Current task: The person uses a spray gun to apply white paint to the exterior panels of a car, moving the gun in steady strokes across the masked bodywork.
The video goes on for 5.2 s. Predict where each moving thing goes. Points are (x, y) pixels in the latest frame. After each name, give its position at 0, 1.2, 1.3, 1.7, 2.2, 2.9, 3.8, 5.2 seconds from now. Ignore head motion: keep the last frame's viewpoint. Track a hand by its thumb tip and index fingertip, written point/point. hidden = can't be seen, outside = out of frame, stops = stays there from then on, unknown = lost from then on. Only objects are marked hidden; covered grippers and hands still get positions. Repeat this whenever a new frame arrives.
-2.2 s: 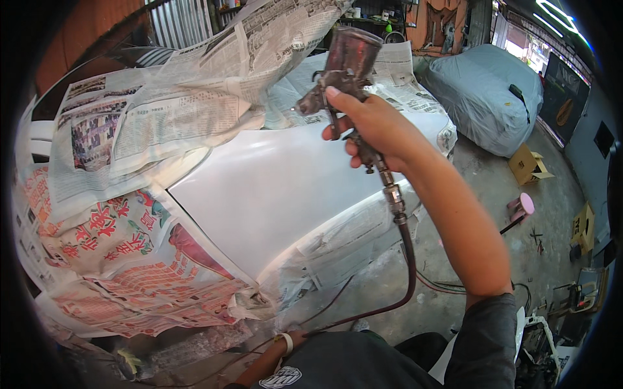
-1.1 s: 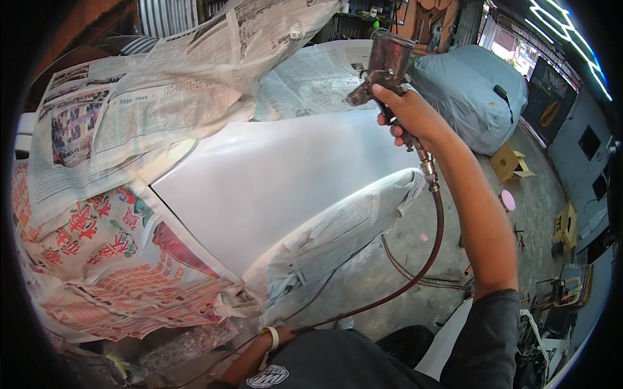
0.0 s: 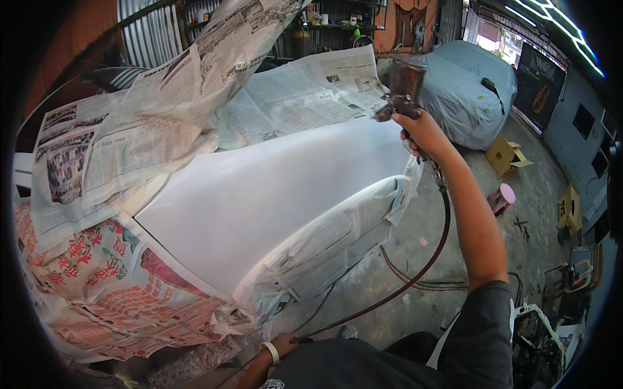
metal spray gun with paint cup: (402, 101) (421, 184) (422, 186) (367, 217) (335, 241) (454, 217) (430, 183) (440, 162)
dark red air hose: (405, 287) (388, 314) (385, 316) (366, 332) (357, 336) (377, 301) (378, 292) (406, 284)
left hand: (299, 343)/(298, 341) (287, 349)/(288, 349) (287, 350)/(288, 350) (290, 353)/(290, 352) (293, 352)/(291, 350) (312, 328)/(304, 330) (329, 312)/(323, 314) (346, 303)/(341, 306)
right hand: (395, 116)/(401, 122) (406, 198)/(410, 202) (407, 200)/(411, 203) (355, 248)/(368, 242) (332, 276)/(341, 262) (436, 231)/(436, 226) (424, 195)/(422, 199) (435, 173)/(434, 176)

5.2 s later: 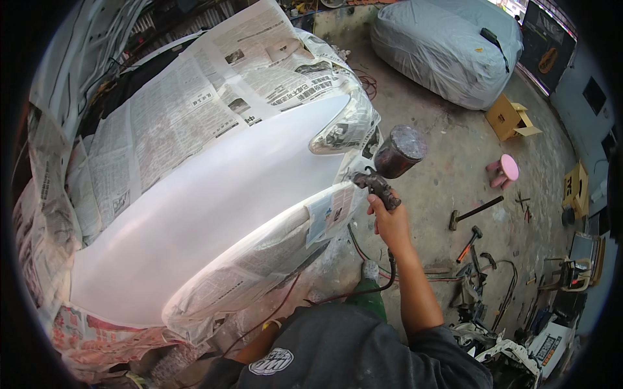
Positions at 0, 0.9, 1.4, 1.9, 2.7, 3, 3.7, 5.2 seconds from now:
metal spray gun with paint cup: (385, 175) (350, 154) (391, 94) (382, 65) (180, 130) (245, 134) (328, 158) (276, 250)
dark red air hose: (365, 292) (379, 281) (398, 251) (400, 243) (321, 321) (365, 306) (374, 307) (298, 304)
left hand: (293, 312)/(291, 313) (299, 307)/(297, 307) (306, 301)/(303, 299) (310, 303)/(308, 297) (317, 234)/(328, 206) (353, 219)/(365, 200) (372, 244)/(388, 235) (354, 323)/(353, 312)
right hand: (371, 197)/(374, 198) (347, 190)/(351, 190) (384, 113)/(386, 119) (370, 78)/(378, 87) (177, 156)/(213, 165) (250, 163)/(270, 173) (329, 199)/(333, 196) (281, 295)/(287, 274)

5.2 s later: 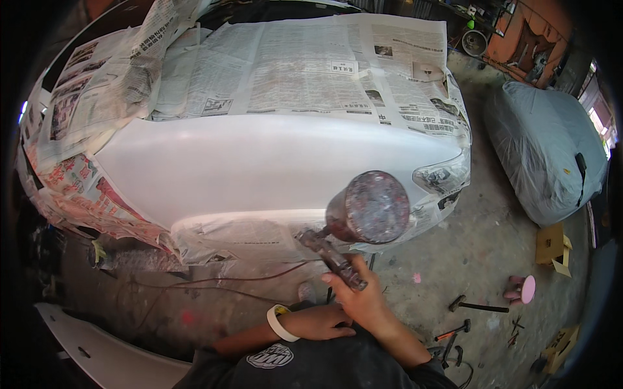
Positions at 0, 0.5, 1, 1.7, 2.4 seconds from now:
metal spray gun with paint cup: (343, 238) (435, 230) (465, 231) (463, 227) (442, 250)
dark red air hose: (329, 294) (393, 320) (406, 315) (413, 310) (413, 317)
left hand: (351, 335)/(354, 325) (367, 334)/(370, 321) (379, 333)/(381, 320) (379, 331)/(381, 319) (373, 323)/(372, 317)
right hand: (323, 278)/(336, 263) (412, 253)/(416, 251) (449, 240)/(446, 241) (446, 241)/(447, 242) (426, 262)/(423, 256)

